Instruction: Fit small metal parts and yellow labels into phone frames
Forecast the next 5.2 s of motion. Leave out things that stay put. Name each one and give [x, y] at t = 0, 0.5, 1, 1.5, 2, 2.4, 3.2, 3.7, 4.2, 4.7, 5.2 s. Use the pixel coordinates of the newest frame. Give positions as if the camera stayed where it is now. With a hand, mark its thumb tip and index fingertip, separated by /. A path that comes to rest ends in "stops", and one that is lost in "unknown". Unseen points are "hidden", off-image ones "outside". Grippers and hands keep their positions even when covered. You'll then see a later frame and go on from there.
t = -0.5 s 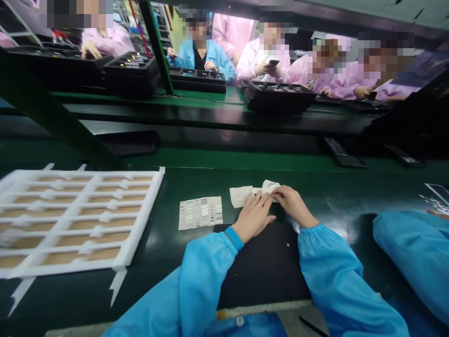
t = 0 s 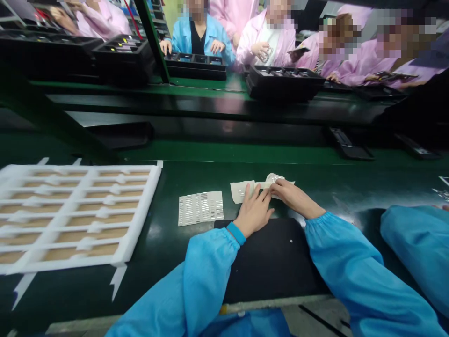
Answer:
small silver metal part: hidden [288, 183] [281, 192] [259, 207] [249, 223] [250, 225] [253, 217] [242, 204] [242, 204] hidden hidden
left hand: [274, 209]/[273, 192] [275, 209]/[271, 198] [274, 199]/[272, 192] [257, 210]/[264, 203] [247, 222]/[247, 223] [248, 224]/[248, 226] [244, 222]/[247, 214] [243, 223]/[242, 208] [243, 223]/[242, 208] [243, 222]/[242, 209] [241, 213]/[238, 207]
right hand: [272, 192]/[270, 195] [292, 176]/[291, 180] [285, 191]/[287, 187] [268, 212]/[272, 191] [259, 221]/[252, 221] [255, 227]/[250, 227] [256, 214]/[256, 221] [245, 202]/[243, 206] [244, 201]/[245, 204] [260, 191]/[258, 197] [272, 194]/[271, 198]

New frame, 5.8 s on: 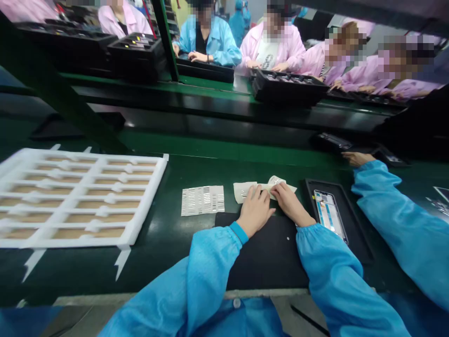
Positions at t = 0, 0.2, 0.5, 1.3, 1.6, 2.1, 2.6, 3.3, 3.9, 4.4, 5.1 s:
small silver metal part: hidden hidden hidden [295, 189] [274, 192] [277, 196] [285, 200] [261, 211] [256, 215] [255, 188] hidden
left hand: [276, 209]/[270, 195] [275, 208]/[270, 196] [274, 207]/[271, 195] [272, 205]/[268, 199] [270, 197]/[269, 199] [273, 198]/[271, 197] [271, 194]/[271, 195] [255, 209]/[258, 211] [253, 213]/[254, 217] [247, 209]/[247, 195] [247, 211]/[245, 199]
right hand: [273, 191]/[270, 195] [274, 191]/[271, 195] [274, 193]/[272, 197] [299, 183]/[300, 183] [278, 192]/[280, 188] [284, 194]/[283, 191] [289, 198]/[289, 198] [264, 214]/[270, 211] [257, 219]/[270, 200] [257, 188]/[258, 180] [262, 185]/[254, 179]

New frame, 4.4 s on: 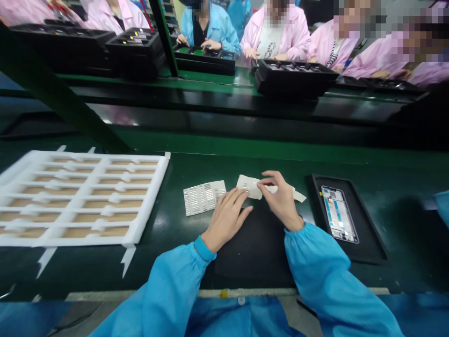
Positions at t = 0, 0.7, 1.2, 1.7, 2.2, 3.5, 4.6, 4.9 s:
small silver metal part: hidden hidden hidden hidden [296, 187] [265, 218] [255, 184] hidden
left hand: [250, 208]/[249, 193] [249, 209]/[247, 196] [284, 210]/[279, 196] [286, 208]/[278, 195] [288, 196]/[280, 193] [263, 215]/[266, 222] [245, 213]/[245, 200] [249, 208]/[247, 199]
right hand: [260, 185]/[261, 176] [265, 182]/[256, 175] [283, 184]/[277, 184] [282, 182]/[278, 184] [301, 182]/[300, 180] [264, 219]/[266, 218] [262, 189]/[254, 184] [293, 185]/[289, 186]

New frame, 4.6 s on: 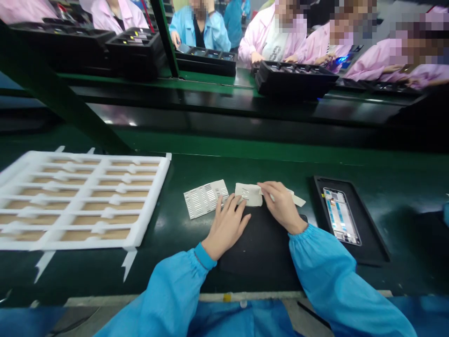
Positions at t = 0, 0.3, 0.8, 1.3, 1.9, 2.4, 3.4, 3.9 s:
small silver metal part: hidden hidden hidden [304, 184] [286, 209] [280, 220] [263, 217] [262, 215]
left hand: [248, 214]/[248, 201] [253, 209]/[251, 200] [296, 221]/[290, 202] [286, 203]/[288, 201] [287, 198]/[290, 196] [275, 221]/[279, 220] [264, 216]/[264, 222] [257, 214]/[260, 217]
right hand: [266, 190]/[257, 185] [297, 186]/[292, 187] [290, 191]/[287, 194] [305, 186]/[305, 183] [291, 209]/[295, 195] [282, 220]/[281, 217] [264, 219]/[264, 216] [268, 217]/[264, 216]

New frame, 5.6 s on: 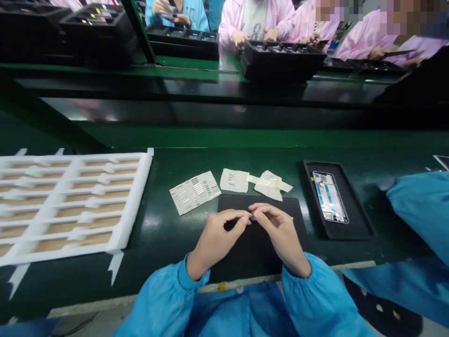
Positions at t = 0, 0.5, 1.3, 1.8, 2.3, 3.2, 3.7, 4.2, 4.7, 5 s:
phone frame with blue strips and yellow tab: [330, 197] [330, 197] [330, 197] [330, 197] [330, 197] [330, 197] [330, 197] [324, 191] [311, 217] [237, 242]
small silver metal part: [251, 216] [254, 224] [248, 244] [246, 250] [246, 247] [281, 249] [275, 229] stops
left hand: [246, 217]/[253, 220] [253, 229]/[258, 227] [250, 249]/[251, 249] [249, 257]/[251, 260] [252, 252]/[253, 253] [279, 245]/[279, 237] [248, 247]/[253, 242] [268, 252]/[274, 244] [287, 234]/[276, 208] [234, 233]/[232, 218]
right hand: [255, 212]/[253, 218] [257, 216]/[255, 223] [244, 236]/[241, 239] [242, 246]/[242, 248] [245, 249]/[246, 248] [301, 248]/[298, 238] [325, 210]/[327, 199] [317, 197]/[336, 186] [330, 222]/[339, 203] [317, 211]/[330, 201]

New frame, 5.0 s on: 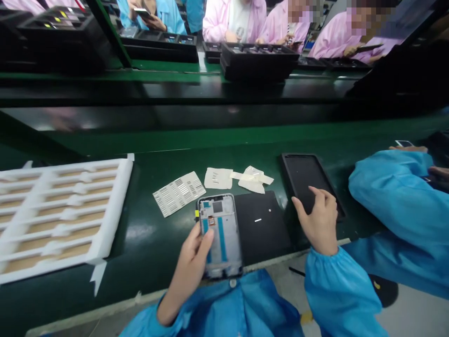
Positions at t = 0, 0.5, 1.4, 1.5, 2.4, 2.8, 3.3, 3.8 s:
phone frame with blue strips and yellow tab: [220, 236] [217, 241] [216, 249] [215, 248] [207, 255] stops
shallow black tray: [311, 185] [293, 149] [190, 137] stops
small silver metal part: [258, 221] [258, 221] [256, 220] [249, 227] [202, 252] [199, 253] [195, 257] [195, 256]
left hand: [216, 227]/[215, 214] [210, 237]/[209, 221] [206, 241]/[210, 229] [206, 242]/[210, 228] [196, 252]/[201, 259] [193, 253]/[198, 261] [190, 257]/[195, 264] [191, 255]/[195, 264]
right hand: [294, 199]/[305, 189] [298, 170]/[300, 168] [260, 218]/[260, 223] [251, 222]/[253, 229] [203, 243]/[205, 255] [198, 256]/[195, 258] [190, 262]/[195, 262] [192, 258]/[195, 261]

